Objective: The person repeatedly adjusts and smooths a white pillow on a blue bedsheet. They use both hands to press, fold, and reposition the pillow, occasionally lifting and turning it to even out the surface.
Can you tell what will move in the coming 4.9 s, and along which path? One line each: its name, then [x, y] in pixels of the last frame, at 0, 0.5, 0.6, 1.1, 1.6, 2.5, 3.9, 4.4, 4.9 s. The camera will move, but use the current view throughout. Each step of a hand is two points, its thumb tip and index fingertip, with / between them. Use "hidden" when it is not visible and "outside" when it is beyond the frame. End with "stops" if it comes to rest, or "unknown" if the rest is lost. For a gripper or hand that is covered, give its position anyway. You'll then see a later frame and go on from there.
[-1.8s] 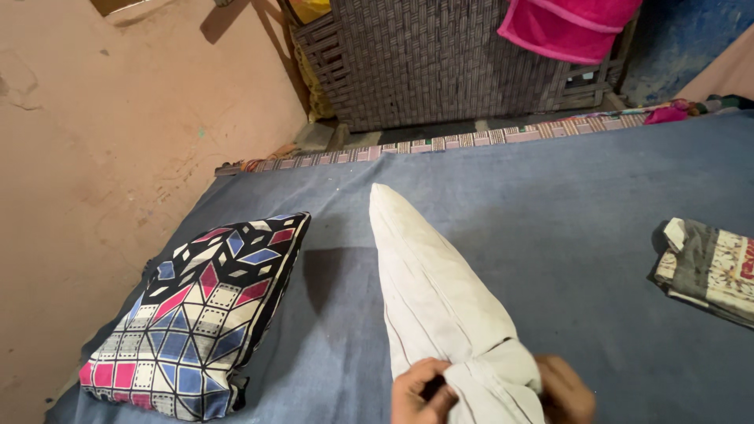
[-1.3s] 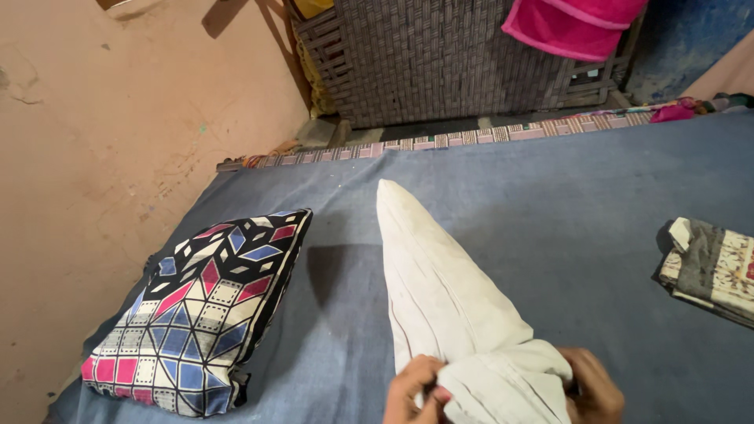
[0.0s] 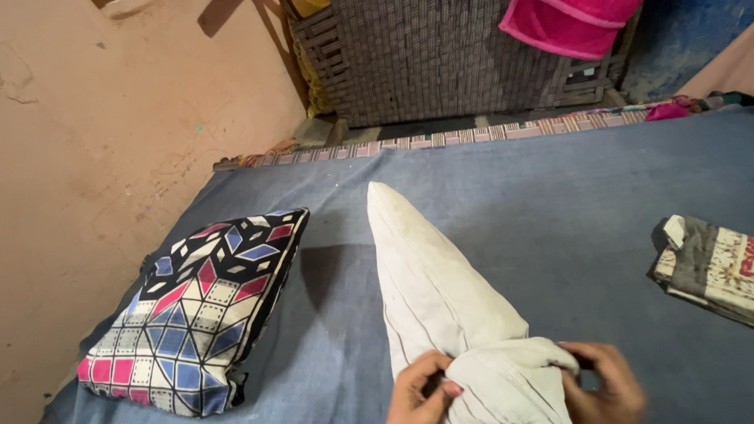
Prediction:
white pillow: [454, 326] [455, 325] [451, 325] [436, 321] [433, 322] [442, 328] [451, 327] [441, 326] [433, 325]
left hand: [460, 388]/[458, 378] [447, 376]/[448, 370] [455, 375]/[447, 364] [468, 380]/[451, 360] [448, 397]/[450, 365] [433, 366]/[431, 363] [447, 389]/[457, 371] [446, 379]/[454, 354] [422, 356]/[418, 349]
right hand: [555, 362]/[566, 344] [546, 375]/[553, 351] [524, 389]/[526, 362] [518, 389]/[520, 360] [499, 401]/[495, 371] [546, 364]/[558, 347] [544, 379]/[552, 358] [521, 387]/[529, 359] [528, 386]/[526, 354]

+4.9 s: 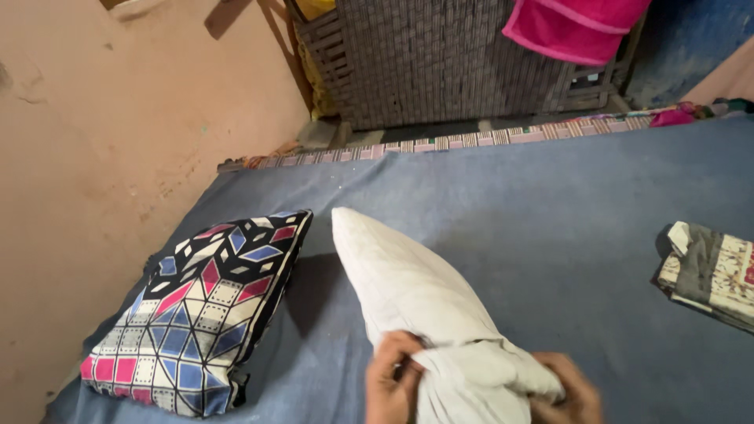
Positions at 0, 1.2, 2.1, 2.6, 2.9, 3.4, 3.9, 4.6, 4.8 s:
white pillow: [436, 330] [448, 327] [466, 328] [461, 332] [455, 329] [458, 332] [466, 335] [476, 331] [462, 322]
left hand: [424, 361]/[421, 354] [485, 390]/[479, 365] [490, 393]/[480, 373] [482, 387]/[478, 369] [479, 383]/[492, 361] [482, 397]/[479, 382] [462, 384]/[446, 377] [491, 417]/[486, 411] [475, 392]/[482, 362]
right hand: [532, 394]/[530, 361] [517, 385]/[515, 358] [553, 370]/[558, 344] [557, 366]/[563, 341] [529, 379]/[533, 359] [560, 356]/[570, 348] [593, 359]/[608, 339] [549, 370]/[551, 350] [527, 380]/[528, 361]

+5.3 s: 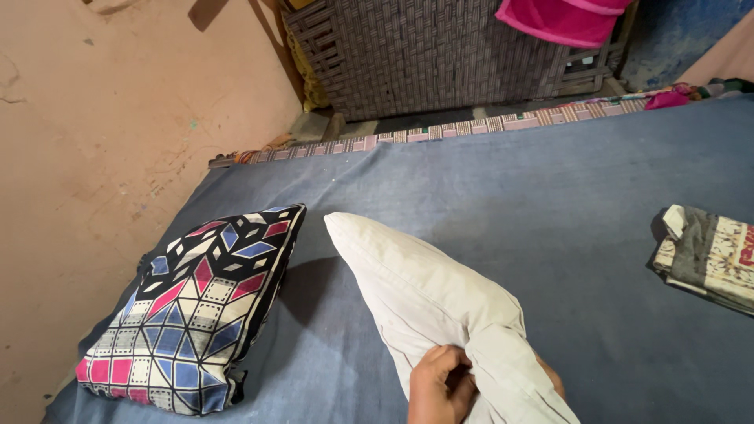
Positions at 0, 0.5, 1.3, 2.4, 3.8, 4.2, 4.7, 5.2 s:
white pillow: [448, 319] [454, 322] [452, 323] [441, 319] [459, 319] [460, 316] [442, 299] [448, 305]
left hand: [472, 380]/[467, 364] [463, 380]/[458, 365] [437, 358]/[436, 348] [457, 369]/[459, 352] [469, 372]/[468, 358] [452, 349]/[430, 309] [402, 286]/[405, 268] [456, 369]/[458, 335]
right hand: [506, 363]/[505, 346] [563, 343]/[568, 328] [583, 349]/[581, 328] [506, 364]/[516, 347] [552, 349]/[560, 324] [512, 360]/[505, 328] [482, 391]/[477, 357] [492, 372]/[491, 326]

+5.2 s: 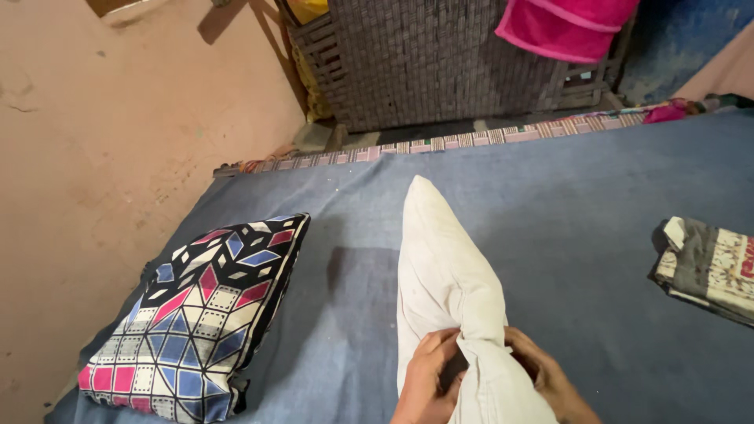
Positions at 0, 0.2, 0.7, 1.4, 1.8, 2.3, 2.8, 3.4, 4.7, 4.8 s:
white pillow: [455, 310] [453, 308] [452, 309] [461, 320] [448, 316] [447, 318] [453, 318] [436, 319] [445, 318] [445, 316]
left hand: [464, 372]/[465, 338] [457, 353]/[455, 338] [462, 365]/[459, 343] [453, 364]/[453, 355] [469, 371]/[461, 358] [475, 372]/[469, 366] [465, 372]/[458, 344] [429, 351]/[426, 336] [459, 367]/[457, 355] [472, 369]/[467, 357]
right hand: [499, 377]/[497, 331] [493, 359]/[491, 335] [497, 366]/[499, 344] [544, 338]/[550, 321] [510, 362]/[513, 343] [495, 379]/[497, 344] [537, 348]/[531, 336] [506, 391]/[491, 388] [516, 363]/[515, 339] [498, 386]/[496, 356]

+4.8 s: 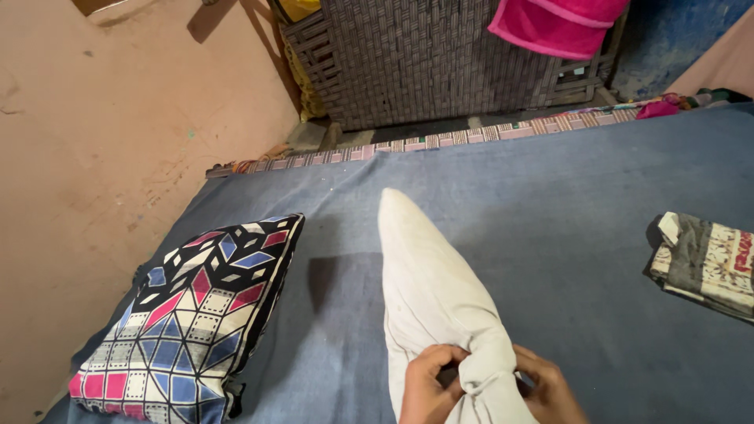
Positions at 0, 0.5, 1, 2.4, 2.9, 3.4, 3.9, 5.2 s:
white pillow: [443, 318] [441, 318] [447, 317] [443, 323] [438, 322] [453, 320] [454, 321] [436, 339]
left hand: [470, 371]/[465, 359] [464, 375]/[466, 361] [468, 379]/[468, 351] [461, 366]/[457, 354] [470, 377]/[470, 357] [485, 395]/[483, 381] [472, 400]/[476, 392] [449, 388]/[447, 363]
right hand: [496, 388]/[494, 358] [496, 389]/[494, 355] [503, 370]/[507, 348] [512, 372]/[510, 355] [504, 380]/[505, 360] [525, 370]/[532, 355] [543, 359]/[548, 342] [489, 391]/[490, 362]

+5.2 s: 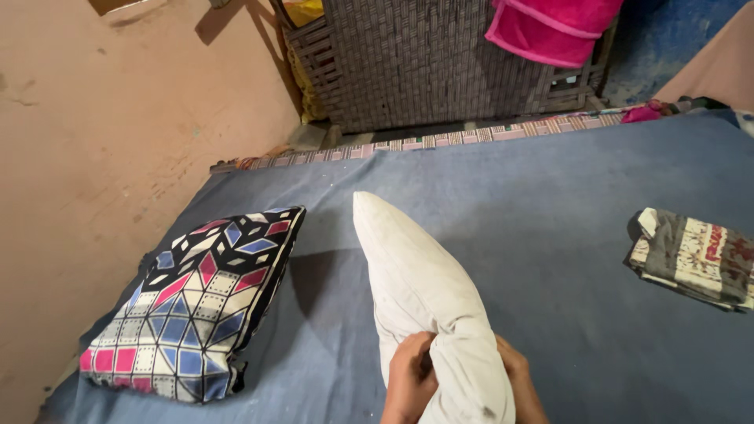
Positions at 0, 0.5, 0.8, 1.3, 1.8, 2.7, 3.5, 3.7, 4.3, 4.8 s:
white pillow: [431, 316] [435, 315] [444, 313] [446, 307] [448, 308] [435, 308] [437, 302] [440, 306] [430, 306] [443, 306]
left hand: [442, 358]/[441, 335] [454, 361]/[458, 347] [451, 374]/[452, 358] [471, 369]/[466, 349] [478, 370]/[473, 353] [465, 368]/[466, 346] [459, 348]/[453, 334] [454, 351]/[454, 341] [438, 345]/[436, 330] [449, 338]/[448, 321]
right hand: [480, 364]/[481, 338] [487, 377]/[484, 354] [511, 359]/[514, 337] [513, 340]/[515, 319] [510, 345]/[510, 322] [496, 362]/[495, 340] [495, 360]/[506, 320] [515, 330]/[520, 308] [469, 345]/[473, 319] [451, 340]/[452, 315]

